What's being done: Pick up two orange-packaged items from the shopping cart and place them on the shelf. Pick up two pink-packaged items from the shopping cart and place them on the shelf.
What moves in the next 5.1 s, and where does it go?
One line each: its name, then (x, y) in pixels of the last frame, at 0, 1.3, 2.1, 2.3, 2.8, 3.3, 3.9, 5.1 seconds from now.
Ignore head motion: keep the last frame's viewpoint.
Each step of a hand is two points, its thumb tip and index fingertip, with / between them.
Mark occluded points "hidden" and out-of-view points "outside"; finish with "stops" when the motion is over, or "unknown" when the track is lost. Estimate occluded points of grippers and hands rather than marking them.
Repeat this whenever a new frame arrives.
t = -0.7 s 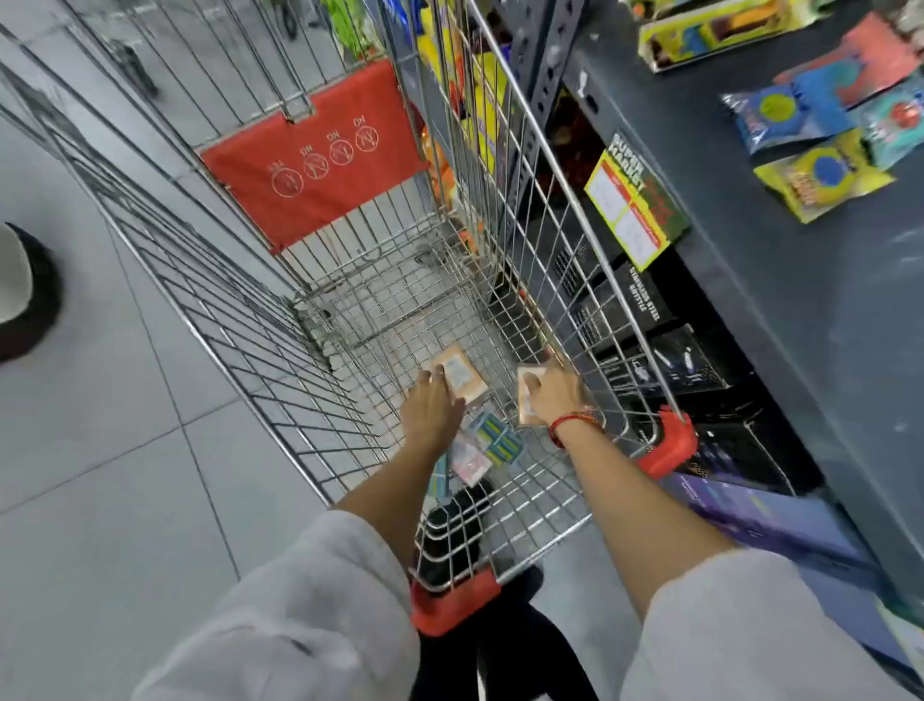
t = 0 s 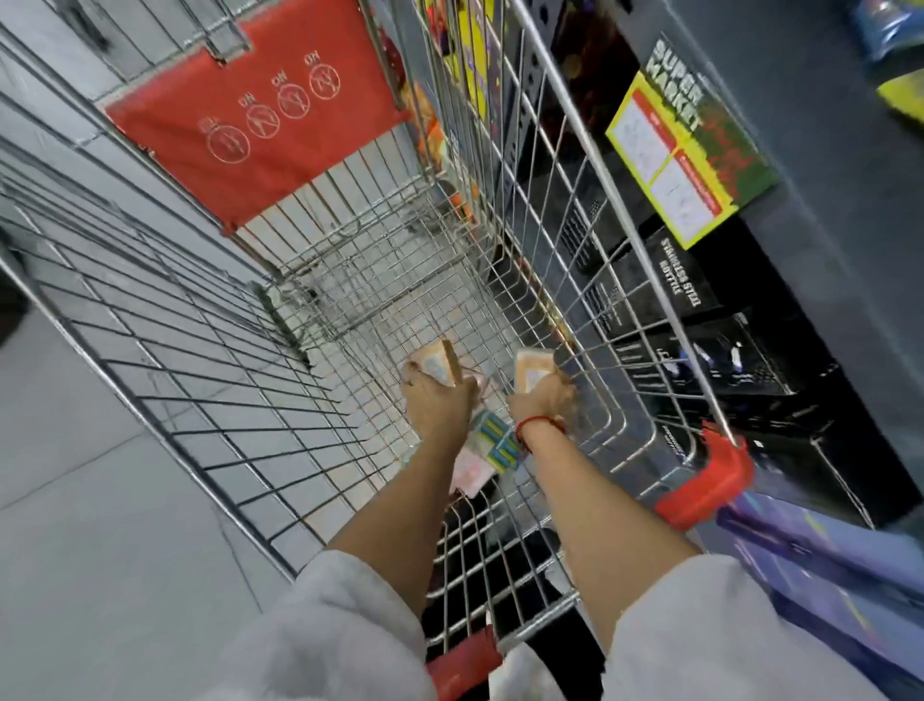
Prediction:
orange packet: (437, 364) hidden outside outside hidden hidden hidden hidden
orange packet: (533, 373) hidden outside outside hidden hidden hidden hidden
pink packet: (471, 470) (471, 470) (471, 470) (471, 470) (471, 470) (471, 470) (473, 469) (448, 367)
pink packet: hidden hidden hidden hidden hidden (456, 382) (456, 382) (565, 315)
left hand: (479, 376)/(422, 365) outside outside outside outside (491, 343)/(467, 295) (461, 462)/(460, 415) (436, 380)/(438, 344)

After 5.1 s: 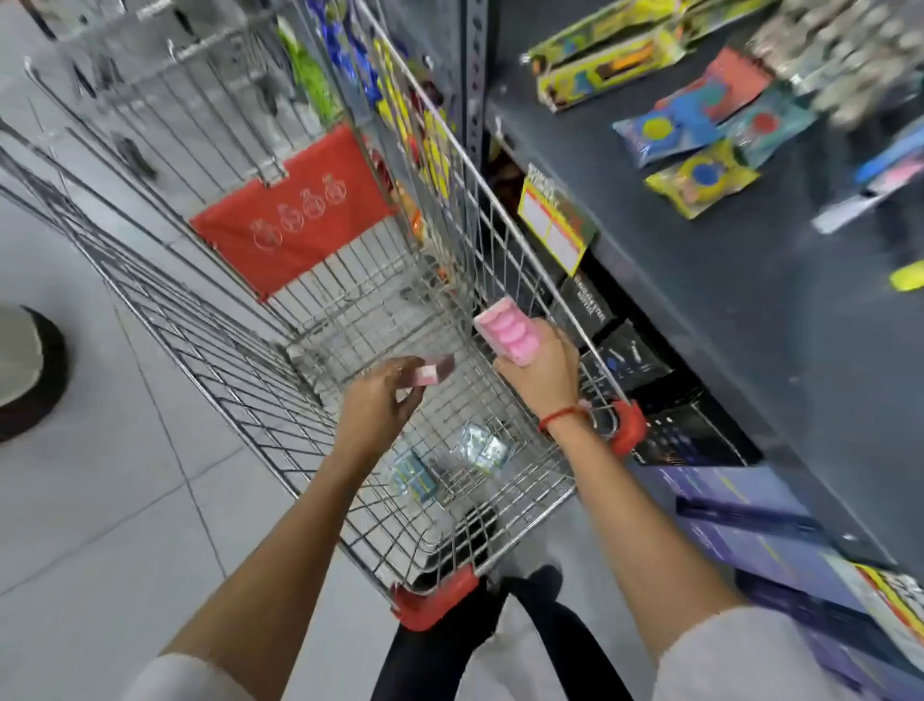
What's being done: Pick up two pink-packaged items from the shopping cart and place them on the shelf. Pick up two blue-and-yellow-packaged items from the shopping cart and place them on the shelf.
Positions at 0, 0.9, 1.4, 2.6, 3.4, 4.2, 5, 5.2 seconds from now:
pink packet: (429, 373) outside outside hidden hidden hidden outside outside
pink packet: (508, 331) outside outside hidden hidden hidden outside outside
blue-and-yellow packet: (416, 476) (416, 476) (416, 476) (416, 476) (412, 460) (435, 421) outside outside
blue-and-yellow packet: (484, 447) (484, 447) (484, 447) (484, 447) (470, 438) (483, 396) outside outside
left hand: (421, 383)/(421, 358) outside outside (440, 367)/(424, 346) (430, 466)/(407, 479) (434, 417)/(432, 422) outside outside
right hand: (503, 376)/(513, 364) outside outside (513, 369)/(513, 352) (477, 448)/(490, 429) (474, 403)/(484, 388) outside outside

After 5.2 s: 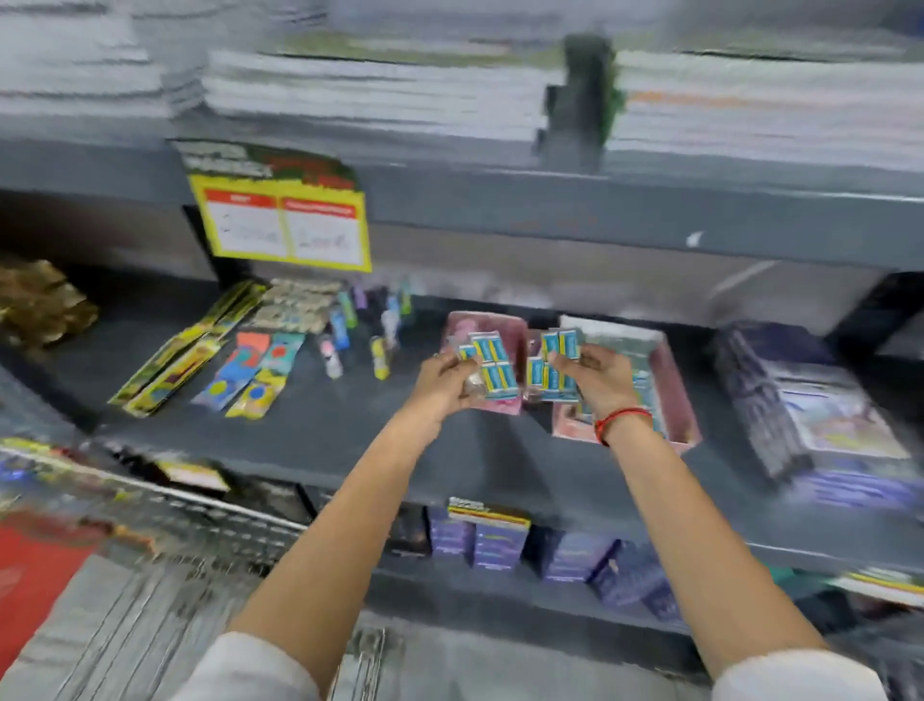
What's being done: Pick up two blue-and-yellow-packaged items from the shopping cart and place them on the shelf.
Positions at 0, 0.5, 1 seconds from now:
blue-and-yellow packet: (489, 364) (596, 388) (596, 397)
blue-and-yellow packet: (554, 364) (647, 395) (634, 404)
left hand: (479, 363)/(484, 362) (587, 386)/(579, 389) (580, 386)/(571, 385)
right hand: (546, 356)/(562, 370) (643, 390)/(658, 399) (641, 385)/(660, 403)

